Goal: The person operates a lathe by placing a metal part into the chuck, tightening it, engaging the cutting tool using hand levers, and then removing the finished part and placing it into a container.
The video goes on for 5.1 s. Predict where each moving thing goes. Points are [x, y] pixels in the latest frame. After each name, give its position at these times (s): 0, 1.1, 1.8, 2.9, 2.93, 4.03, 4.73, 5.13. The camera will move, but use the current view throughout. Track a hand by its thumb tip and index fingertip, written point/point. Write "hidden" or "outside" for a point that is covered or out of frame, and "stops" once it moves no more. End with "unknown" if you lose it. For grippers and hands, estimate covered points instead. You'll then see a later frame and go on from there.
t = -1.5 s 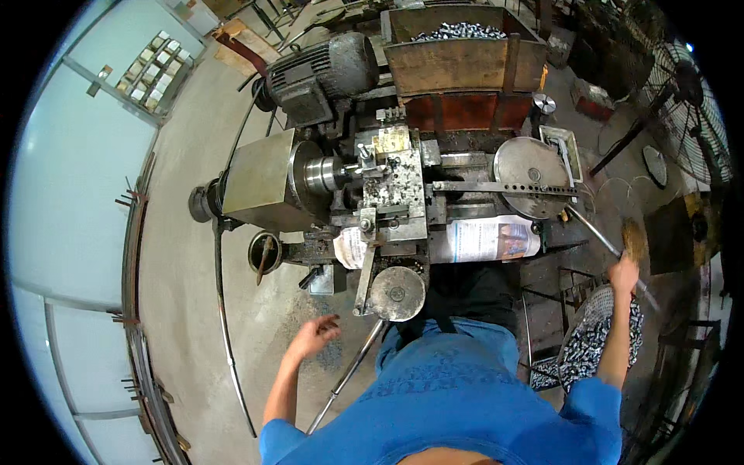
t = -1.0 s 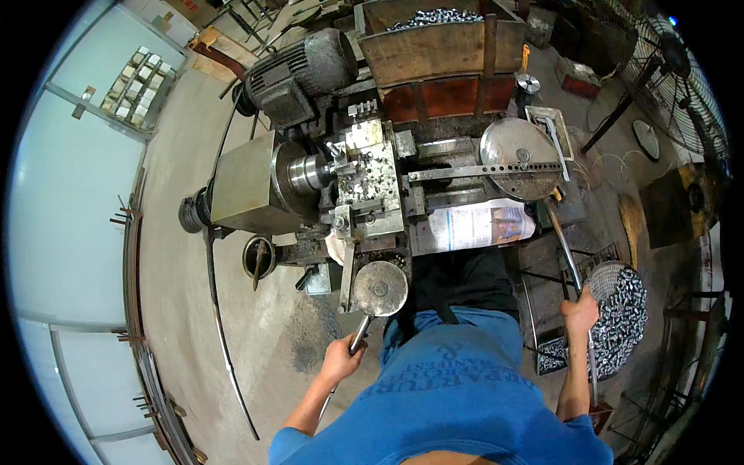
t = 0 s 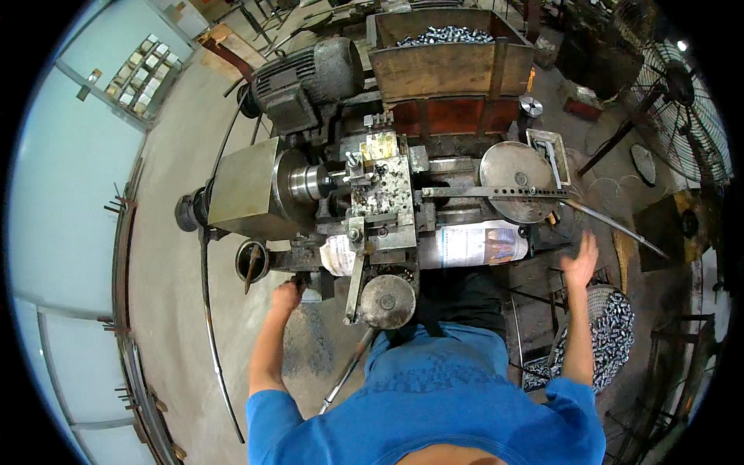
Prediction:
long bent chuck clamping lever: [212, 337] [212, 337] [232, 326] [220, 298] [221, 296] [225, 309] [221, 309] [218, 335]
left hand: [303, 284]/[291, 282] [201, 334]/[195, 328] [244, 332]/[237, 340] [233, 306]/[233, 310] [233, 304]/[233, 308] [236, 312]/[234, 314] [239, 320]/[228, 308] [384, 260]/[392, 256]
right hand: [570, 257]/[586, 232] [360, 178]/[336, 164] [344, 194]/[344, 187] [600, 302]/[605, 291] [597, 313]/[601, 305] [573, 327]/[580, 322] [580, 307]/[588, 308] [434, 306]/[419, 285]

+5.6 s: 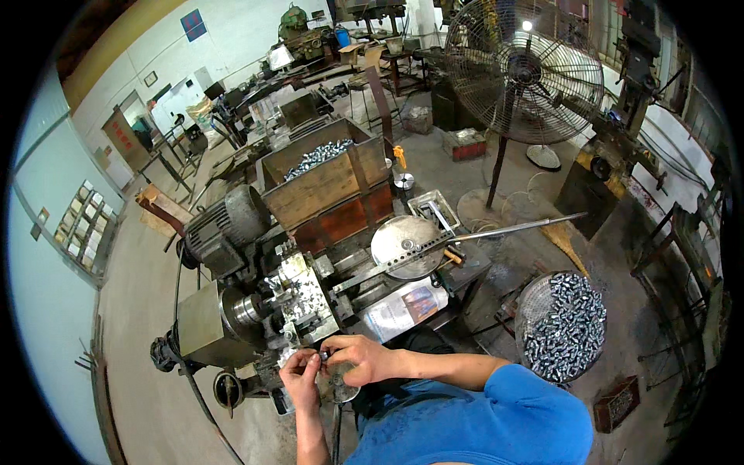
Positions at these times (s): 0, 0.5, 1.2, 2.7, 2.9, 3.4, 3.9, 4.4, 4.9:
long steel carriage feed lever: [517, 228] [517, 228] [517, 228] [517, 228] [520, 226] [527, 255] [498, 294] [523, 222] [529, 235]
long bent chuck clamping lever: [207, 413] [207, 413] outside [210, 463] stops
small shiny metal part: [322, 356] [318, 362] hidden [257, 307] stops
left hand: [314, 356]/[316, 354] [313, 363]/[318, 363] [255, 463]/[247, 463] [280, 409]/[278, 405] [279, 412]/[274, 408] [284, 420]/[275, 416] [284, 410]/[277, 407] [295, 404]/[290, 404] [298, 404]/[291, 407]
right hand: [349, 376]/[328, 365] [345, 379]/[322, 371] [281, 301]/[276, 292] [398, 265]/[392, 255] [472, 243]/[466, 226] [516, 264]/[519, 257] [498, 312]/[506, 303] [507, 230]/[510, 222] [504, 252]/[510, 229]

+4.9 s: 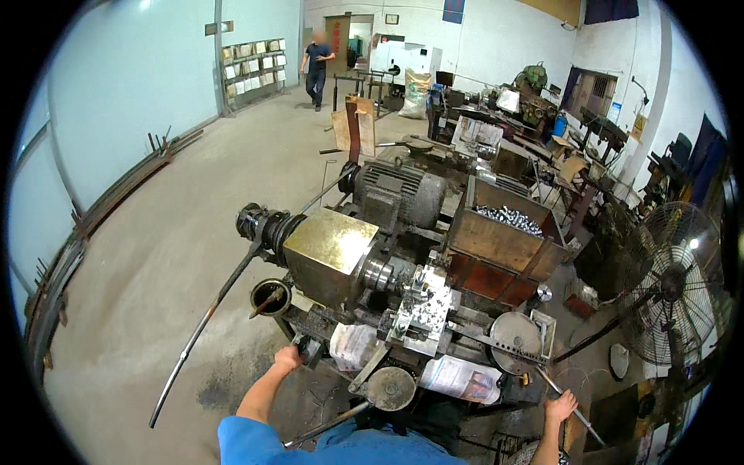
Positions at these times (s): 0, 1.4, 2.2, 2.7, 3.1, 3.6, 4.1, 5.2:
long bent chuck clamping lever: [198, 331] [195, 338] [198, 331] [198, 330] [199, 325] [199, 319] [203, 313] [214, 279]
left hand: [304, 357]/[294, 352] [195, 319]/[192, 322] [191, 319]/[189, 321] [187, 318]/[186, 320] [184, 317]/[183, 320] [181, 317]/[179, 320] [182, 316]/[180, 319] [188, 302]/[186, 311]

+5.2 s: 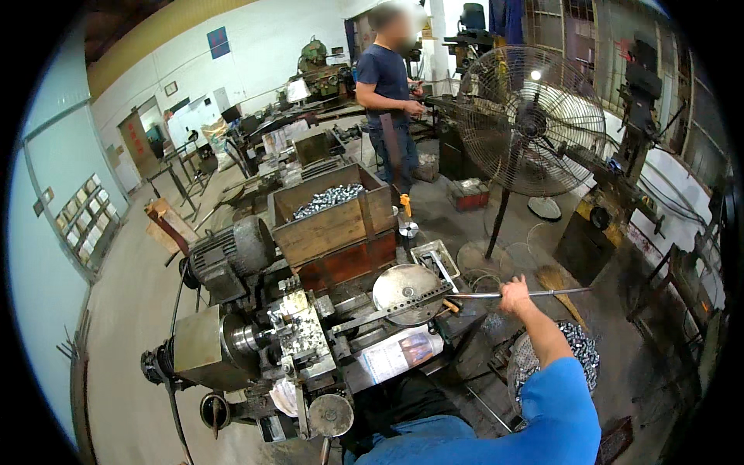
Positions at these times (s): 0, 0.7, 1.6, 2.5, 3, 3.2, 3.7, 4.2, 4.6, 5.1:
long bent chuck clamping lever: [178, 428] hidden hidden hidden hidden hidden hidden [180, 411] [187, 438] outside
left hand: [181, 458]/outside [185, 463]/outside [186, 463]/outside [185, 460]/[192, 464] [186, 464]/outside [187, 464]/outside [186, 464]/outside [186, 459]/[191, 462] [187, 464]/outside outside
right hand: [505, 305]/[506, 290] [506, 303]/[508, 300] [505, 303]/[508, 301] [505, 304]/[508, 301] [505, 304]/[508, 301] [505, 304]/[508, 300] [504, 303]/[508, 300] [487, 292]/[487, 273] [301, 312]/[285, 299] [279, 339]/[276, 333]

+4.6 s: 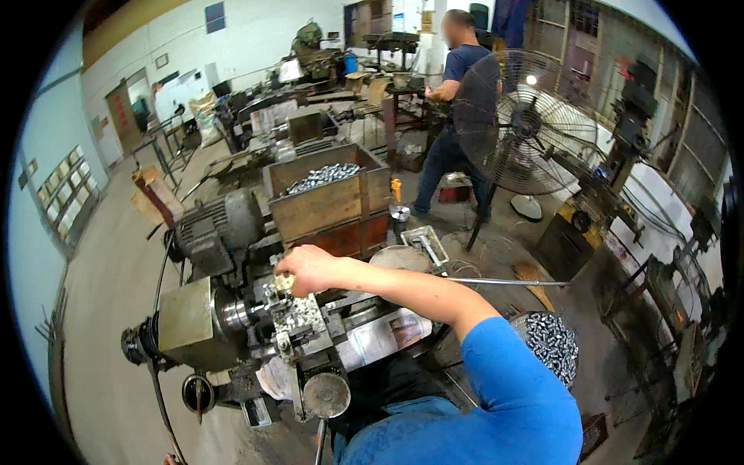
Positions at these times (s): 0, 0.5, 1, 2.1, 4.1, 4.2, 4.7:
long bent chuck clamping lever: [167, 424] [173, 463] [201, 447] [195, 440] [196, 439] [194, 438] [198, 447]
lathe carriage with cutting tools: [302, 325] [302, 325] [302, 325] [302, 325] [310, 308] stops
left hand: [169, 454]/[173, 456] outside [218, 463]/outside [206, 434]/[208, 441] stops
right hand: [301, 286]/[283, 272] [271, 316]/[267, 309] [270, 317]/[264, 310] [337, 225]/[325, 212] [488, 268]/[494, 263] stops

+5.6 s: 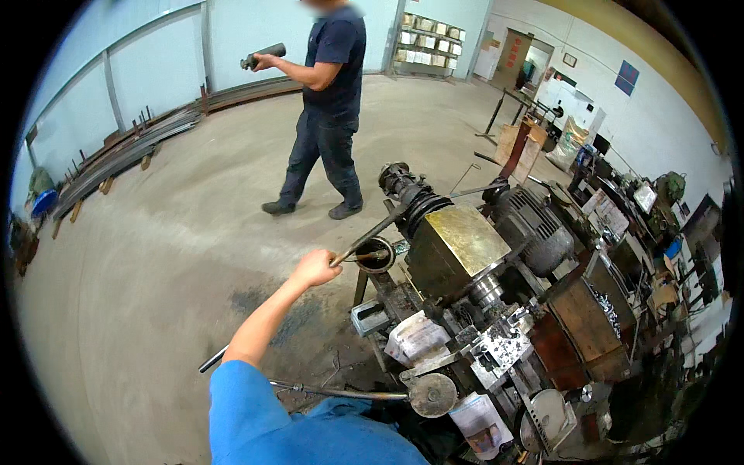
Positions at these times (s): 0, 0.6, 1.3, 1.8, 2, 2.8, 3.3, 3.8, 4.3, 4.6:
long bent chuck clamping lever: [314, 276] [319, 273] [347, 216] [348, 223] [357, 229] [330, 279] [330, 279] [330, 279] [312, 276] [284, 221]
small shiny metal part: hidden hidden hidden hidden hidden [489, 417] [485, 398] [498, 305] hidden hidden
left hand: [339, 270]/[332, 266] [345, 269]/[341, 261] [326, 240]/[320, 242] [330, 239]/[323, 243] [335, 235]/[330, 239] [487, 402]/[486, 420] [485, 402]/[471, 400] [332, 257]/[340, 244] [303, 283]/[299, 273] [272, 224]/[273, 221]
right hand: outside outside outside outside outside [473, 441]/[484, 423] [471, 431]/[479, 412] [495, 323]/[499, 319] [491, 308]/[497, 306] [487, 302]/[493, 300]

